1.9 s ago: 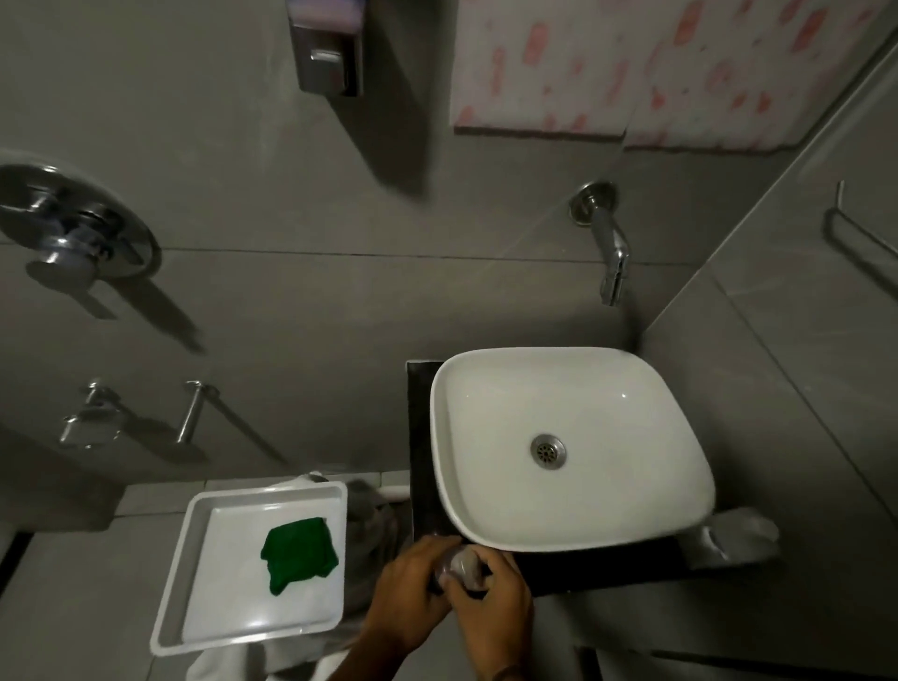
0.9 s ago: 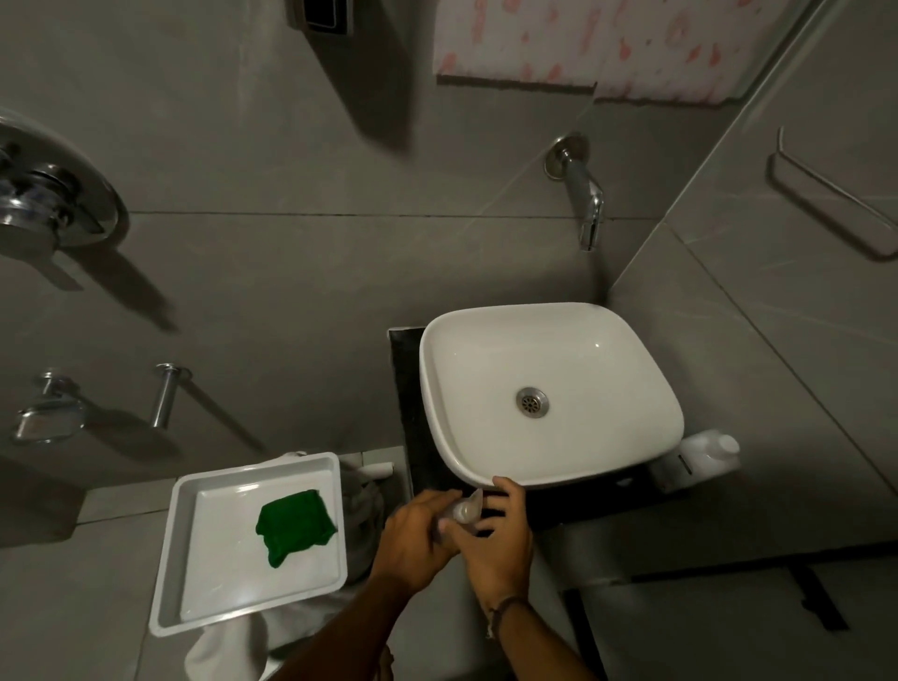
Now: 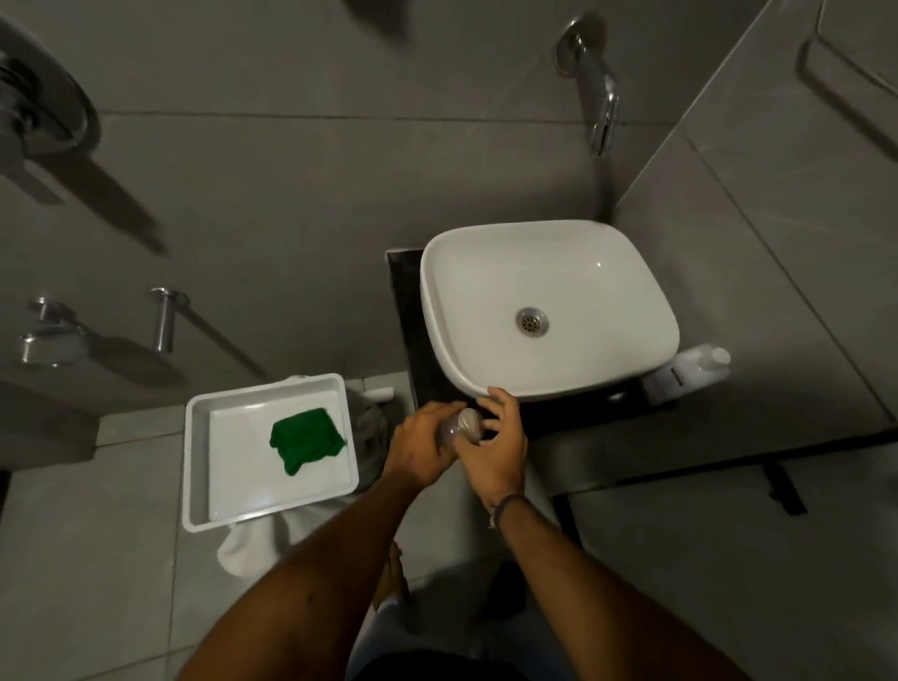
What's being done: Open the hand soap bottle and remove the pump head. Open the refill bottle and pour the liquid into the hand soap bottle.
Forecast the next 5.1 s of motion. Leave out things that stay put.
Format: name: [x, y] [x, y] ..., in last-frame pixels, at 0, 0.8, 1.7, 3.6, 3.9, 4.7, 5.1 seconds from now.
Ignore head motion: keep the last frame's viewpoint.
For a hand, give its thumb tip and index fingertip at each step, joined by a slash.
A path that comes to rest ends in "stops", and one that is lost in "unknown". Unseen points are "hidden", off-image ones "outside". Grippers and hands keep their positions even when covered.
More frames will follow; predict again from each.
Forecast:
pump head with dip tube: [470, 420] [502, 393] [459, 431] [535, 421] [533, 412] [540, 412] [543, 412]
left hand: [465, 437]/[467, 406] [478, 449]/[462, 404] [470, 441]/[464, 415] [484, 455]/[459, 396] [474, 447]/[463, 405] [612, 425]/[604, 372] [723, 387]/[698, 335]
right hand: [454, 440]/[483, 393] [561, 422]/[583, 417] [454, 440]/[450, 409] [531, 415]/[531, 419] [532, 408]/[539, 407] [629, 443]/[646, 448] [746, 358]/[747, 353]

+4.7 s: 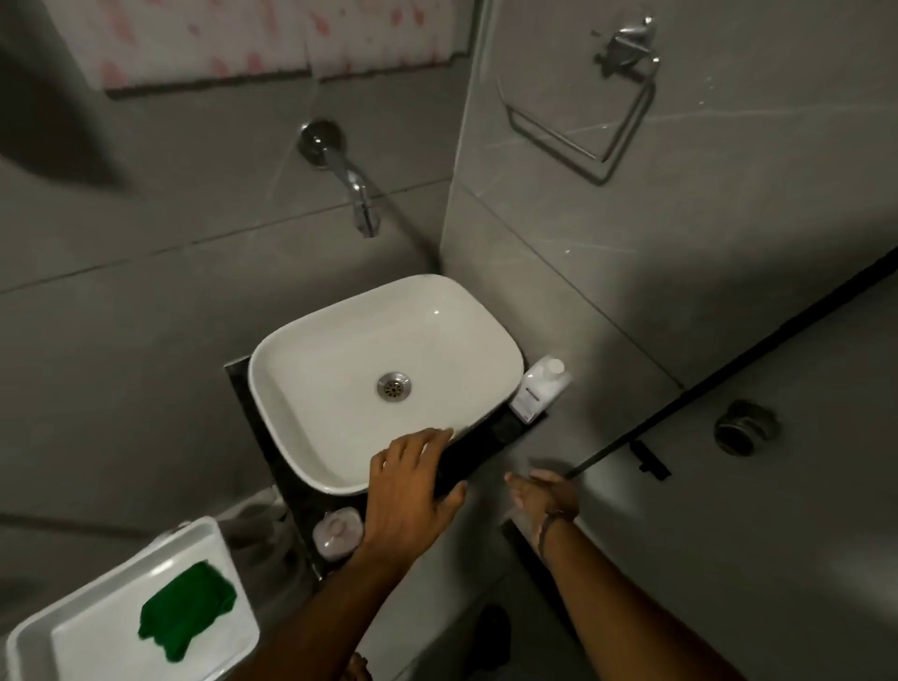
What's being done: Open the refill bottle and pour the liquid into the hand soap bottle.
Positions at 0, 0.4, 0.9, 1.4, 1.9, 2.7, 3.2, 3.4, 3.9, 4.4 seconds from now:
white refill bottle: [540, 389] [542, 382] [536, 381] [552, 375] [559, 371] [551, 364] [549, 363] [547, 362] [528, 394] [489, 468]
small white screw cap: [554, 368] hidden hidden hidden hidden [587, 333] [586, 335] [583, 332] [589, 361] [525, 400]
left hand: [465, 483]/[445, 431] [561, 397]/[528, 356] [565, 387]/[533, 353] [586, 374]/[554, 352] [599, 385]/[565, 343] [594, 379]/[553, 337] [588, 377]/[550, 339] [591, 377]/[551, 338] [565, 408]/[549, 365] [522, 479]/[500, 433]
right hand: [504, 479]/[521, 476] [566, 368]/[567, 361] [553, 358]/[559, 355] [562, 354]/[574, 343] [585, 344]/[576, 326] [582, 343]/[576, 320] [578, 352]/[569, 308] [580, 351]/[565, 314] [589, 373]/[592, 358] [528, 407]/[527, 389]

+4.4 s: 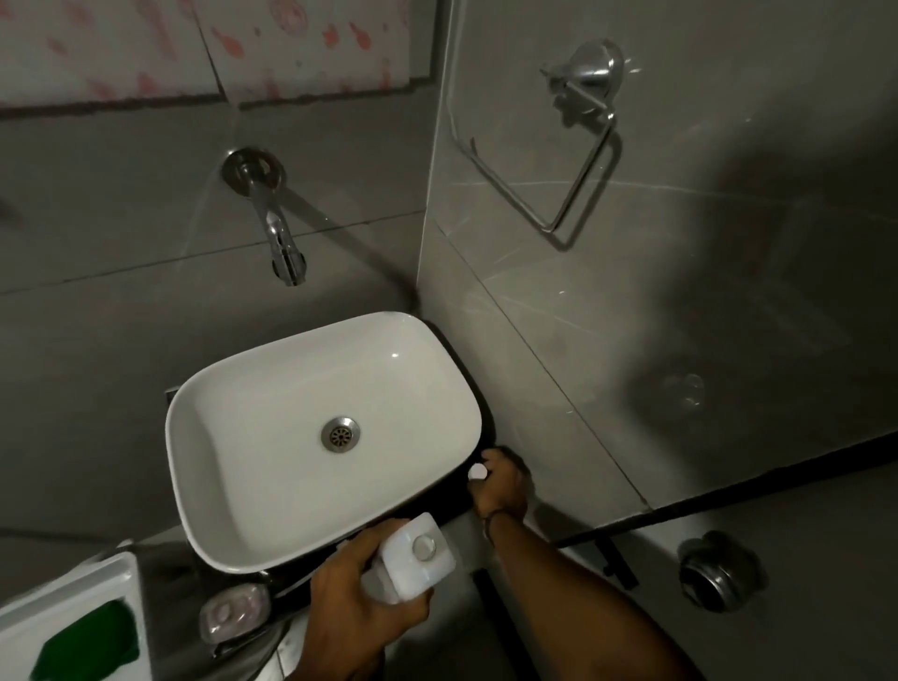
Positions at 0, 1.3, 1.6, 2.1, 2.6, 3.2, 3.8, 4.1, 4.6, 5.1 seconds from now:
small clear hand soap bottle: [234, 614] [234, 614] [234, 614] [204, 621] outside outside outside outside outside outside
white refill bottle: [414, 559] [336, 636] [303, 632] [222, 658] outside outside outside outside outside outside
small white screw cap: [478, 472] [439, 508] stops
left hand: [430, 597]/[414, 534] [360, 674]/[318, 599] outside/[179, 612] [206, 660]/[198, 601] outside outside outside outside outside outside
right hand: [476, 484]/[482, 460] outside/[356, 581] [265, 680]/[307, 599] outside/[246, 598] outside outside outside outside outside outside

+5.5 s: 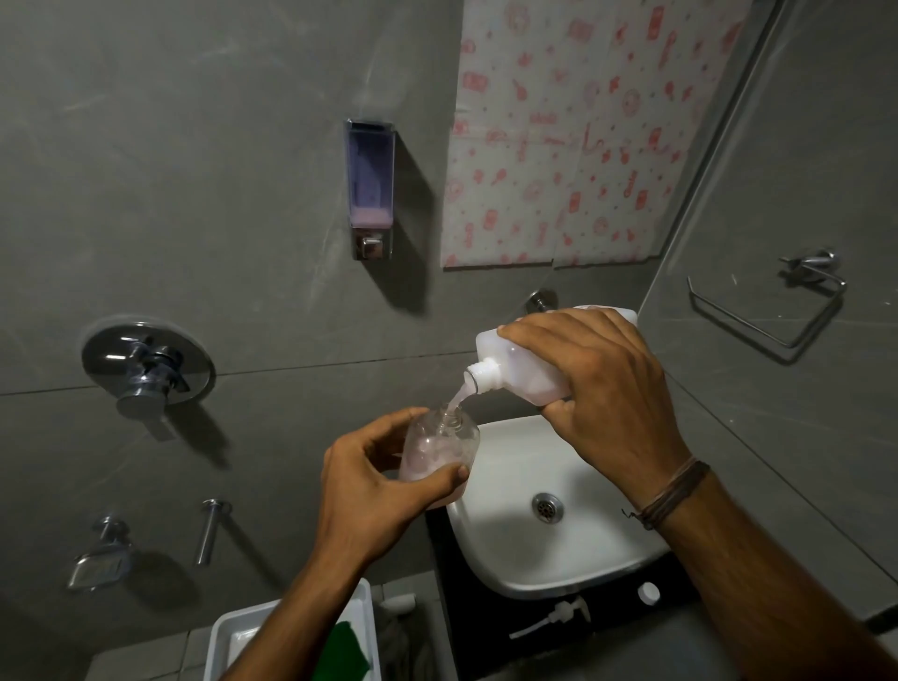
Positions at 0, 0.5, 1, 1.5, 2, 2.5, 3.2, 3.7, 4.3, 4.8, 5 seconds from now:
white refill bottle: [544, 358] [552, 358] [558, 355] [559, 351] [558, 347] [558, 345] [558, 344] [556, 342] [550, 344] [517, 396] [521, 426]
left hand: [463, 475]/[437, 411] [471, 477]/[447, 414] [475, 474]/[449, 413] [474, 470]/[448, 411] [473, 465]/[449, 409] [476, 464]/[451, 409] [475, 466]/[453, 409] [474, 467]/[450, 410] [471, 465]/[449, 409] [465, 471]/[440, 416] [462, 489]/[437, 435]
right hand: [535, 384]/[519, 330] [541, 385]/[528, 332] [551, 379]/[531, 330] [553, 373]/[533, 329] [555, 369]/[531, 326] [557, 365]/[531, 325] [556, 370]/[529, 325] [552, 365]/[526, 326] [548, 366]/[519, 327] [513, 424]/[504, 356] [494, 465]/[516, 394]

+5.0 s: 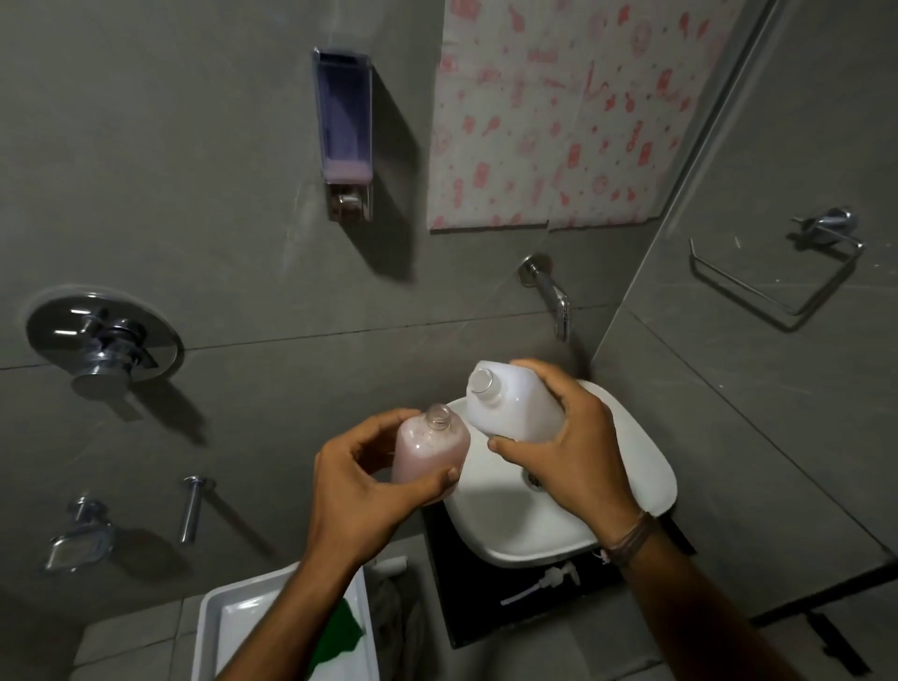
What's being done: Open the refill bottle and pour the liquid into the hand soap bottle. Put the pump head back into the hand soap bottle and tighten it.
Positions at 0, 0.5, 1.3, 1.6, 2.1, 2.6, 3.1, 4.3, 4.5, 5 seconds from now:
small clear hand soap bottle: [429, 454] [434, 514] [585, 535] [599, 532] [572, 539] [477, 586] [411, 606] [351, 599] [355, 590] [355, 582]
pump head with dip tube: [550, 579] [550, 579] [550, 579] [550, 579] [550, 579] [556, 579] [553, 589] [383, 527] [380, 533] [376, 532]
white refill bottle: [516, 403] [591, 531] [697, 531] [696, 520] [695, 523] [688, 526] stops
left hand: [455, 474]/[427, 416] [469, 564]/[433, 483] [609, 589]/[580, 512] [623, 591]/[608, 525] [601, 576]/[560, 510] [506, 628]/[449, 555] [433, 646]/[407, 578] [383, 610]/[345, 551] [377, 606]/[341, 551] [377, 598]/[344, 545]
right hand: [489, 447]/[512, 370] [571, 542]/[613, 494] [682, 533]/[718, 521] [678, 521]/[718, 514] [673, 543]/[712, 531] [560, 581]/[566, 587] [544, 589]/[552, 601] [350, 575]/[361, 529] [334, 589]/[360, 547] [354, 585]/[387, 504]

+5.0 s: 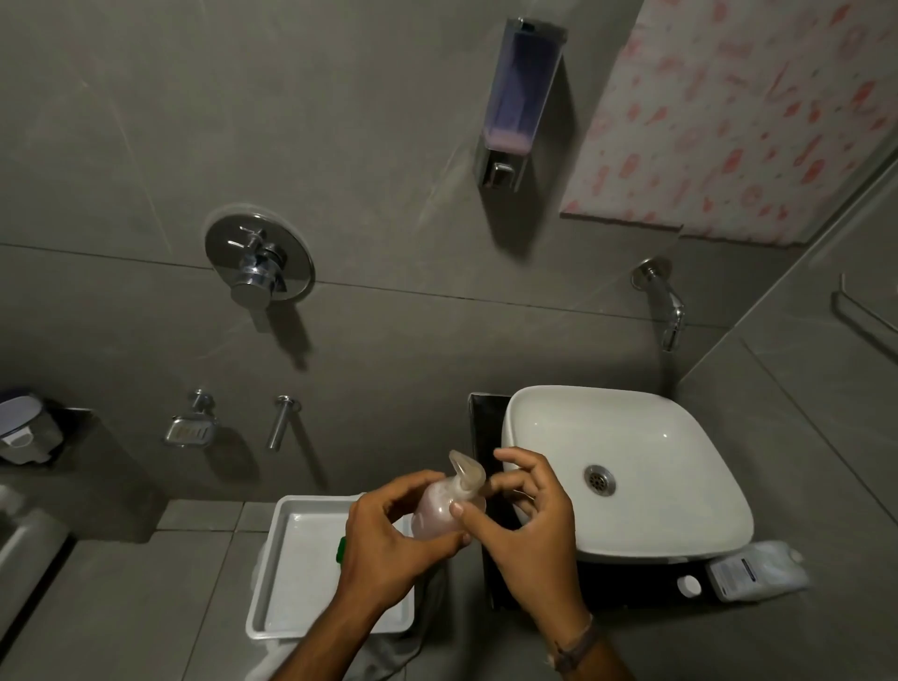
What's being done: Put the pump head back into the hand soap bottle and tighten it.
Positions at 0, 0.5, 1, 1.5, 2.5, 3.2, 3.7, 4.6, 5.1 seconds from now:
small clear hand soap bottle: [443, 513] [454, 518] [447, 508] [445, 505] [453, 514] [443, 506] [437, 503] [334, 587] [292, 555]
pump head with dip tube: [467, 476] [482, 475] [475, 475] [463, 469] [487, 477] [483, 469] [474, 463] [319, 549] [280, 526]
left hand: [461, 531]/[438, 478] [472, 538]/[448, 484] [469, 535]/[444, 477] [467, 533]/[443, 473] [475, 544]/[453, 480] [465, 534]/[440, 476] [453, 529]/[436, 475] [351, 620]/[338, 563] [300, 572]/[296, 537]
right hand: [456, 509]/[493, 450] [439, 512]/[490, 439] [454, 506]/[489, 423] [451, 495]/[483, 439] [458, 510]/[489, 440] [462, 493]/[485, 452] [451, 482]/[467, 471] [355, 614]/[346, 560] [301, 570]/[299, 540]

